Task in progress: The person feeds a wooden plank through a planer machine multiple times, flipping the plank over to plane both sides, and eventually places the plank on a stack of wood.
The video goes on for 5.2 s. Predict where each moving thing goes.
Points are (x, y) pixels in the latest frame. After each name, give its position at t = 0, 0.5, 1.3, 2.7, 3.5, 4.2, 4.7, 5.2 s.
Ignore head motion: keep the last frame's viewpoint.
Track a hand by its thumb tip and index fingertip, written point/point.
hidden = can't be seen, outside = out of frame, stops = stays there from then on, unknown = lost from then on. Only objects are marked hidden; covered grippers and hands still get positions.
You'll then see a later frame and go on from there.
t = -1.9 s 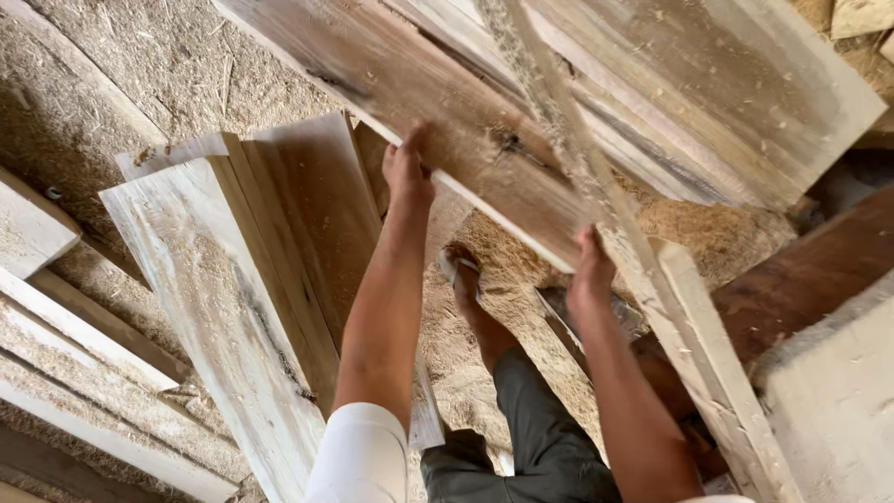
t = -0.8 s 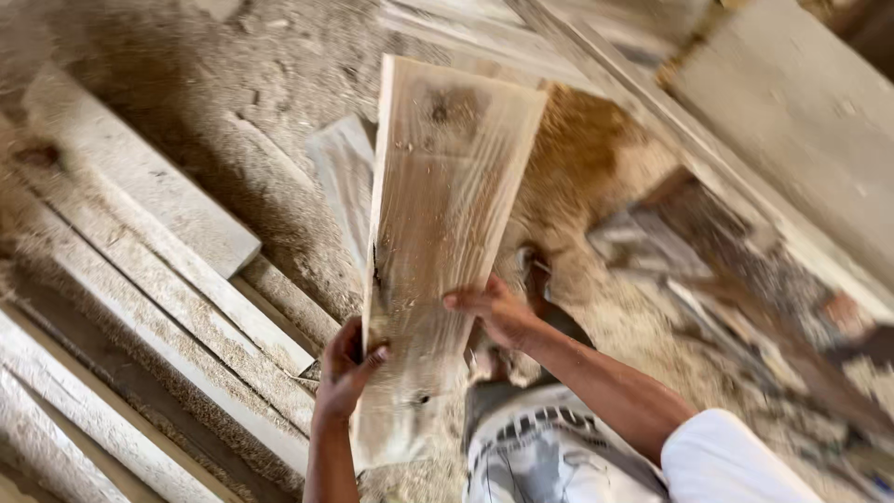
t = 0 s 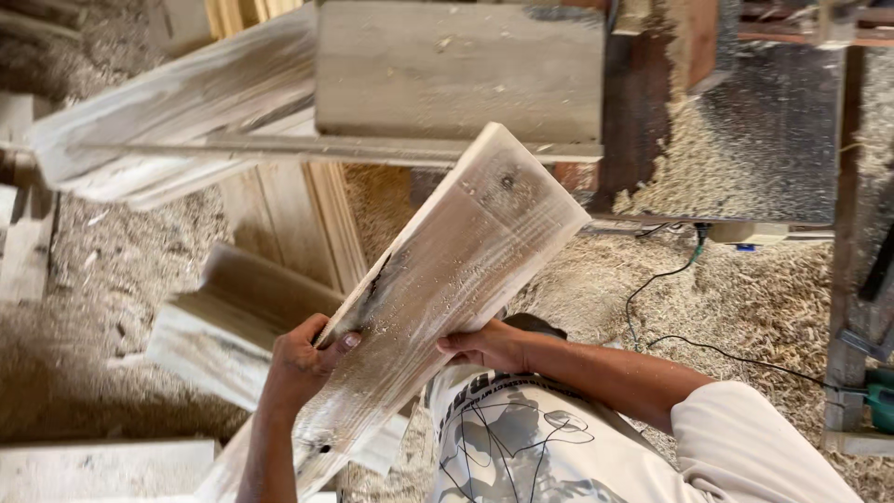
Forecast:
brown plank with dark knots: (398, 314) (400, 196) (412, 97) (420, 104) (441, 110) (426, 103) (433, 96) (423, 92)
left hand: (355, 336)/(339, 339) (372, 167)/(350, 188) (397, 61)/(363, 78) (425, 65)/(396, 82) (427, 80)/(386, 80) (437, 120)/(411, 52) (439, 95)/(406, 48) (440, 96)/(406, 44)
right hand: (445, 342)/(433, 332) (447, 228)/(422, 235) (440, 117)/(417, 140) (608, 147)/(602, 146) (612, 158)/(607, 150) (612, 159)/(606, 149) (599, 140)/(585, 145) (601, 134)/(593, 135)

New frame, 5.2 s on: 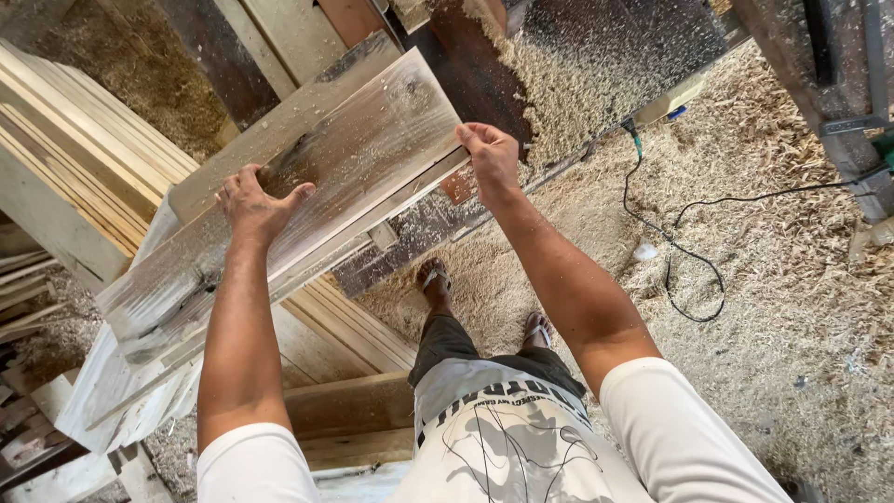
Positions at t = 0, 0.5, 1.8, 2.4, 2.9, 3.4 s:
brown plank with dark knots: (293, 203) (291, 201) (283, 212) (265, 195) (259, 184) (248, 172)
wooden sliding sled with fence: (279, 129) (279, 129) (271, 130) (253, 113) (246, 98) (232, 86)
left hand: (313, 189)/(259, 168) (322, 184)/(267, 164) (315, 123)/(298, 134) (302, 103)/(285, 115) (297, 94)/(278, 104) (286, 75)/(262, 83)
right hand: (461, 126)/(458, 127) (470, 119)/(468, 121) (383, 184)/(355, 167) (367, 162)/(337, 144) (365, 151)/(336, 135) (347, 130)/(315, 116)

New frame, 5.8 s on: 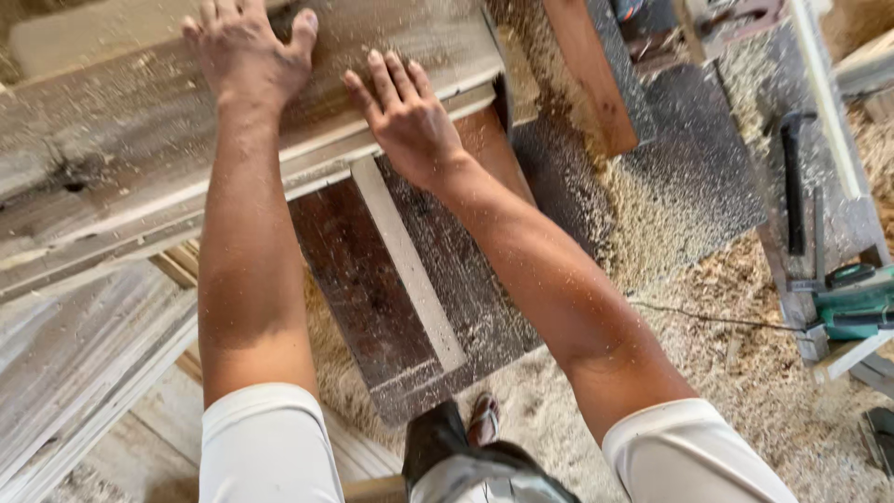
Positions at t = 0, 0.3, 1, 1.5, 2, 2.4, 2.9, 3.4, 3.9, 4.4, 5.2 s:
brown plank with dark knots: (210, 119) (224, 161) (290, 314) (329, 277) (331, 299) (351, 363) outside outside (432, 502) outside outside
wooden sliding sled with fence: (154, 28) (195, 62) (319, 189) (359, 211) stops
right hand: (383, 99)/(334, 59) (401, 147)/(362, 110) (469, 291)/(438, 270) (585, 253)/(594, 238) (573, 232)/(556, 246) (637, 231)/(619, 239) (623, 341)/(612, 346) (394, 414)/(394, 419) (252, 475)/(269, 472) outside/(309, 485) outside

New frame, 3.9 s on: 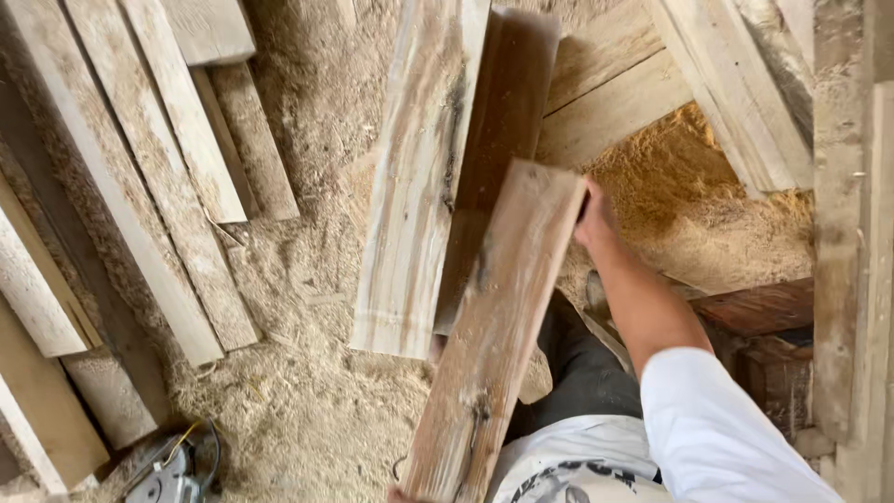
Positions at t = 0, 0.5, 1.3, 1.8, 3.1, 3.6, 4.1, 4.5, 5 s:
brown plank with dark knots: (496, 328) (517, 192) (565, 134) outside stops
long pale plank: (852, 63) (852, 63) (852, 63) outside hidden outside (837, 253) (808, 244) (793, 271)
left hand: (396, 439)/(411, 444) (451, 353)/(450, 347) (463, 325)/(469, 328) (479, 294)/(471, 304) outside outside outside outside/(892, 45) outside/(861, 112)
right hand: (591, 166)/(568, 174) (513, 224)/(535, 205) (520, 230)/(528, 199) outside unknown

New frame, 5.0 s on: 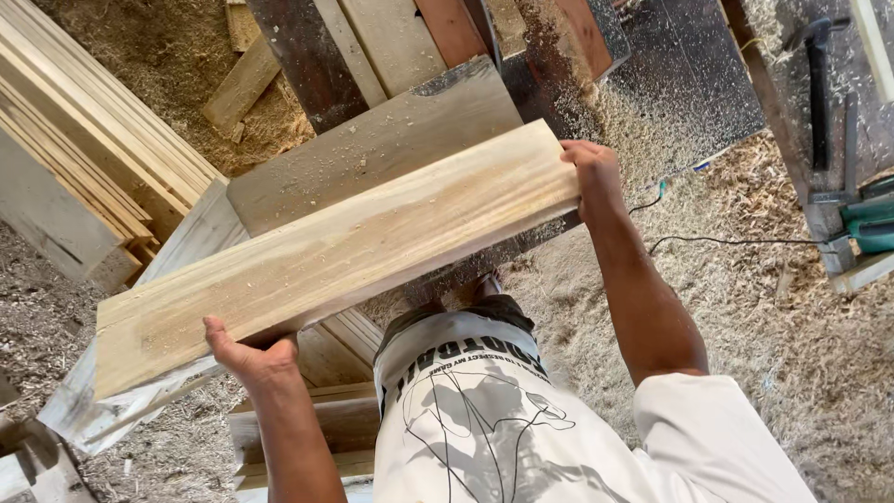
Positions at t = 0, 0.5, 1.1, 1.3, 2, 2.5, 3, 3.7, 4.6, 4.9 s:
long pale plank: (342, 251) (348, 229) (355, 213) (354, 213) (351, 211) (361, 227) (357, 228) (338, 218) (333, 213) (323, 214)
left hand: (206, 320)/(218, 302) (218, 307)/(237, 293) (231, 293)/(269, 280) (241, 294)/(294, 297) (160, 317)/(172, 323) (166, 328)/(167, 334) (161, 332)/(174, 325) (132, 333)/(143, 336) (362, 159)/(356, 154) (358, 157)/(347, 142)
right hand: (568, 158)/(559, 147) (559, 145)/(556, 140) (551, 123)/(546, 115) (552, 130)/(542, 123) (565, 136)/(545, 140) (569, 139)/(548, 142) (569, 143)/(548, 145) (549, 146)/(533, 140) (561, 180)/(552, 171) (489, 249)/(474, 228)

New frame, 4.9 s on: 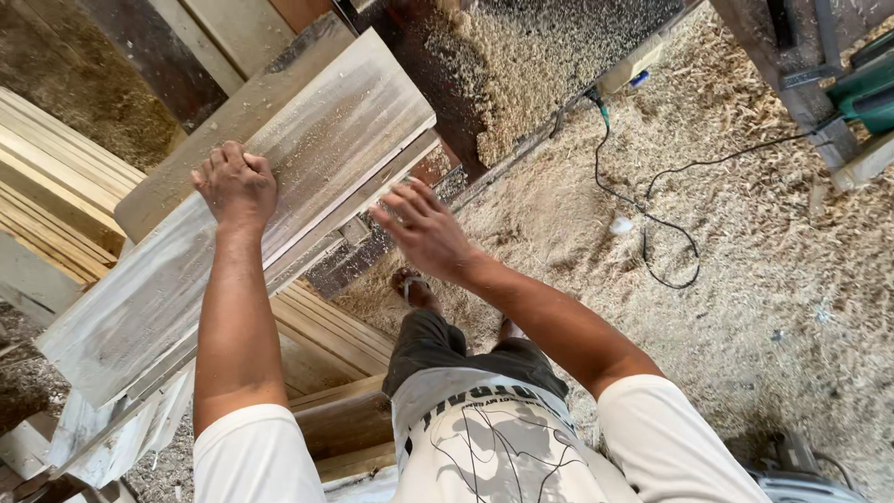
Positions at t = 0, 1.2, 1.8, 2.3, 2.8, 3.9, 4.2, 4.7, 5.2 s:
long pale plank: (244, 224) (244, 213) (234, 221) (221, 208) (190, 188) (150, 135) (144, 120) (123, 93) (147, 121)
wooden sliding sled with fence: (237, 126) (238, 123) (227, 126) (214, 111) (176, 91) (108, 53) (86, 53) (62, 28) (84, 52)
left hand: (249, 157)/(239, 145) (327, 238)/(288, 136) (344, 235)/(289, 125) (334, 215)/(280, 106) (310, 185)/(254, 74) (269, 130)/(208, 10) (259, 115)/outside (230, 58)/outside (198, 22)/(145, 19)
right hand: (402, 225)/(374, 206) (371, 193)/(322, 177) (364, 183)/(328, 163) (355, 158)/(312, 142) (333, 124)/(279, 109) (298, 67)/(239, 47) (292, 48)/(231, 30) (265, 22)/outside (285, 51)/(226, 22)

